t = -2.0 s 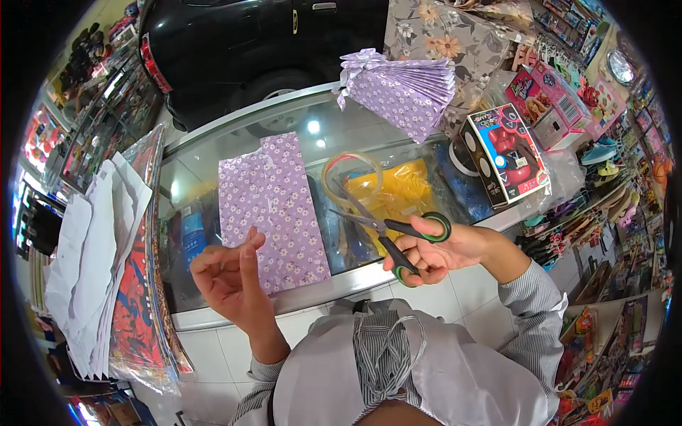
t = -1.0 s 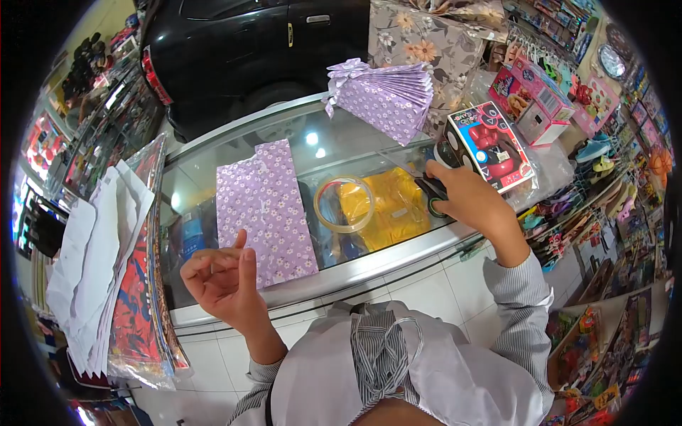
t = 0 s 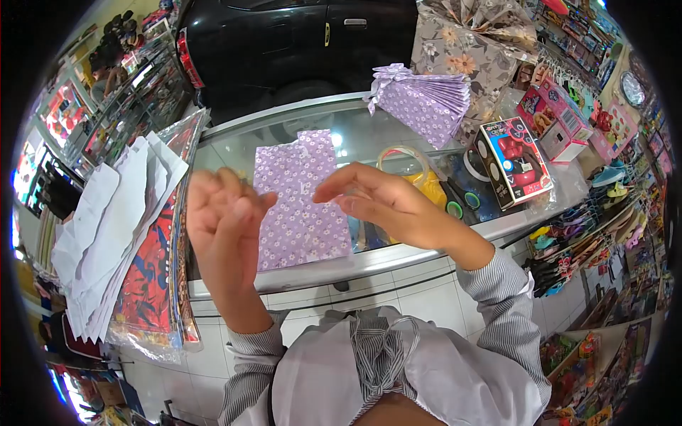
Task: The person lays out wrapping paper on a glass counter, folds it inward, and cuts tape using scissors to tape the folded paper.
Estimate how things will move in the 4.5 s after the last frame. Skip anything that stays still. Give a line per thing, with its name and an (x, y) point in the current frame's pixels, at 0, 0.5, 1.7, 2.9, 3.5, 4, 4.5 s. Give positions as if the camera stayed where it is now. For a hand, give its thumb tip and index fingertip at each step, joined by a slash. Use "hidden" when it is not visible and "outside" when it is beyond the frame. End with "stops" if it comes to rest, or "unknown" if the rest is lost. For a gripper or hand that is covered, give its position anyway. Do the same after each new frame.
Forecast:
left hand: (247, 205)/(217, 183) (251, 189)/(226, 159) (310, 261)/(302, 215) (318, 286)/(299, 213) stops
right hand: (339, 208)/(322, 193) (299, 235)/(277, 198) (311, 228)/(293, 173) (307, 241)/(286, 185) (307, 235)/(284, 185) (305, 240)/(278, 190) (305, 259)/(276, 205)

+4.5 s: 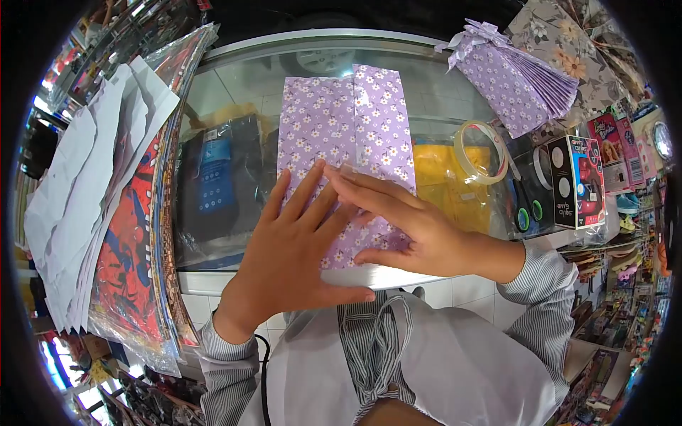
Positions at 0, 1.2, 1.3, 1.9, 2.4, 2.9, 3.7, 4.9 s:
right hand: (360, 263)/(334, 185) (367, 235)/(347, 157) (367, 242)/(343, 163) (368, 252)/(340, 170) (372, 253)/(340, 182) (373, 270)/(341, 189) (366, 231)/(350, 149) (352, 197)/(340, 144)

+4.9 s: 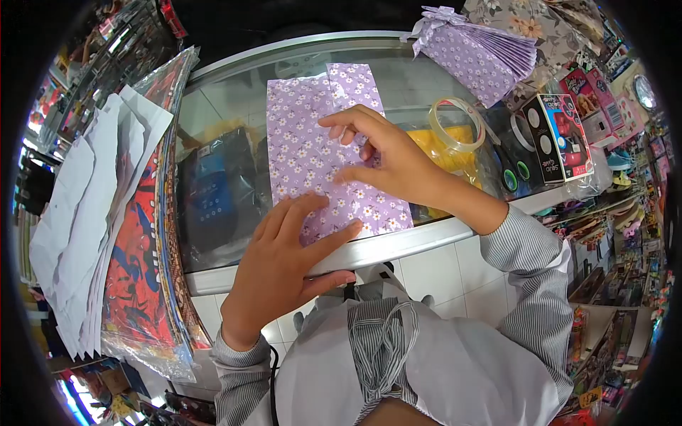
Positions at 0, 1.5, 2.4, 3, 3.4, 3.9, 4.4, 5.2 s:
scissors with black and green handles: (503, 158) (506, 161) (551, 190) (414, 156) (412, 159) (413, 160) (408, 156) (403, 153)
folded purple floral wrapping paper sheet: (334, 151) (343, 155) stops
left hand: (351, 280)/(354, 228) (358, 224)/(360, 154) stops
right hand: (341, 179)/(322, 130) (513, 185)/(514, 165) (561, 228)/(560, 189) (457, 179)/(422, 144) (454, 172)/(417, 142) (453, 173)/(417, 140) (449, 174)/(415, 139) (446, 162)/(410, 137)

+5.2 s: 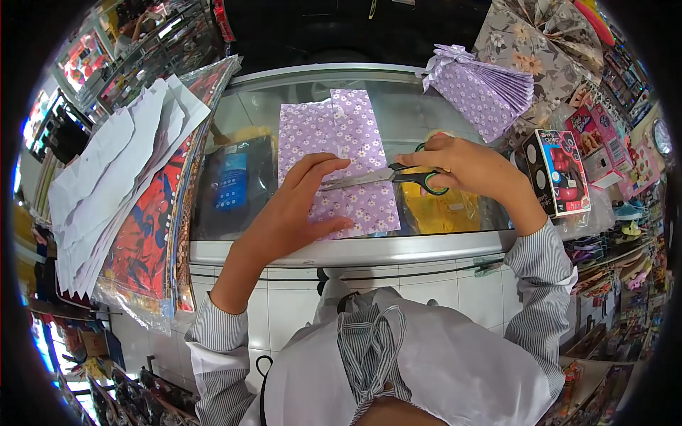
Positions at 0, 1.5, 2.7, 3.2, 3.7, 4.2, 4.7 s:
scissors with black and green handles: (395, 174) (396, 174) (396, 171) (417, 167) (405, 161) (382, 150) (390, 187)
folded purple floral wrapping paper sheet: (336, 164) hidden (338, 162) (338, 164) (335, 167) (326, 170) (301, 163)
right hand: (434, 185)/(402, 159) (432, 187)/(405, 161) (435, 187)/(403, 155) (436, 195)/(434, 162) (371, 201)/(336, 197) (384, 185)/(376, 163) (367, 234)/(368, 204)

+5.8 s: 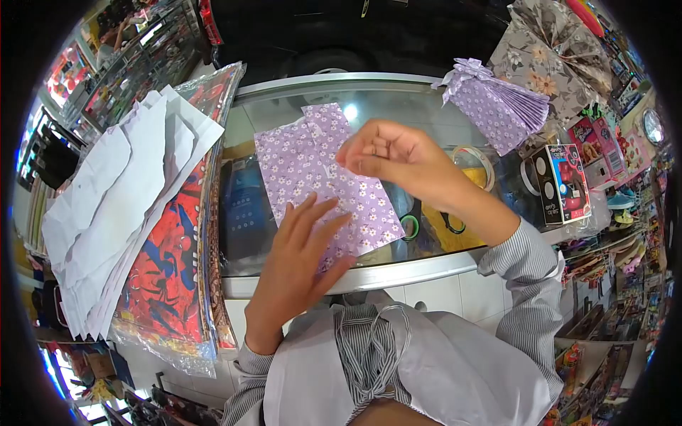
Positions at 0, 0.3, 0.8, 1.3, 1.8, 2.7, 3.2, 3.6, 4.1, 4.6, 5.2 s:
folded purple floral wrapping paper sheet: (325, 186) (324, 180) (319, 175) stops
left hand: (348, 263)/(346, 212) (365, 284)/(352, 230) (361, 304)/(362, 231) (359, 279)/(359, 233) (350, 270)/(359, 232) (356, 277)/(359, 234) (355, 281)/(359, 234) unknown
right hand: (351, 169)/(347, 160) (329, 185)/(322, 166) (335, 181)/(328, 158) (335, 186)/(323, 167) (335, 187)/(325, 167) (336, 188)/(324, 169) (333, 189)/(324, 166) (335, 192)/(324, 167) (335, 193)/(323, 167) (335, 194)/(324, 167) (336, 199)/(320, 167)

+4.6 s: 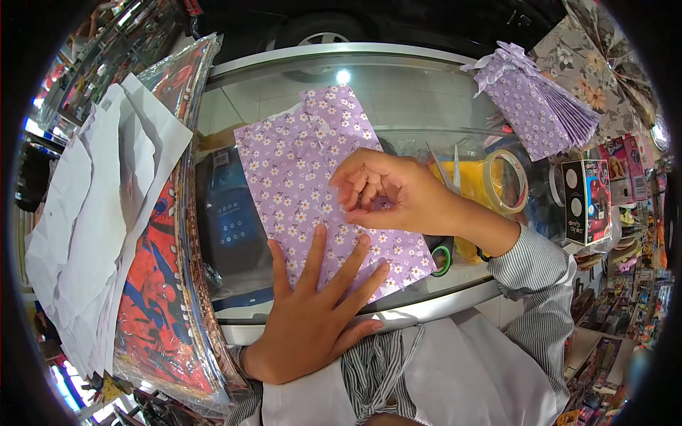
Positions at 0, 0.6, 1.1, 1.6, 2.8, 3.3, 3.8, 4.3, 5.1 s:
folded purple floral wrapping paper sheet: (328, 192) (328, 193) (326, 196) (328, 198) (335, 207) (345, 215) (343, 215) (346, 226) (342, 245)
right hand: (352, 223)/(336, 187) (352, 230)/(330, 187) (341, 214)/(323, 181) (329, 183)/(318, 146) (311, 126)/(328, 117) (367, 191)/(353, 162) (344, 163)/(332, 133) (378, 328)/(373, 280) (405, 309)/(396, 270)

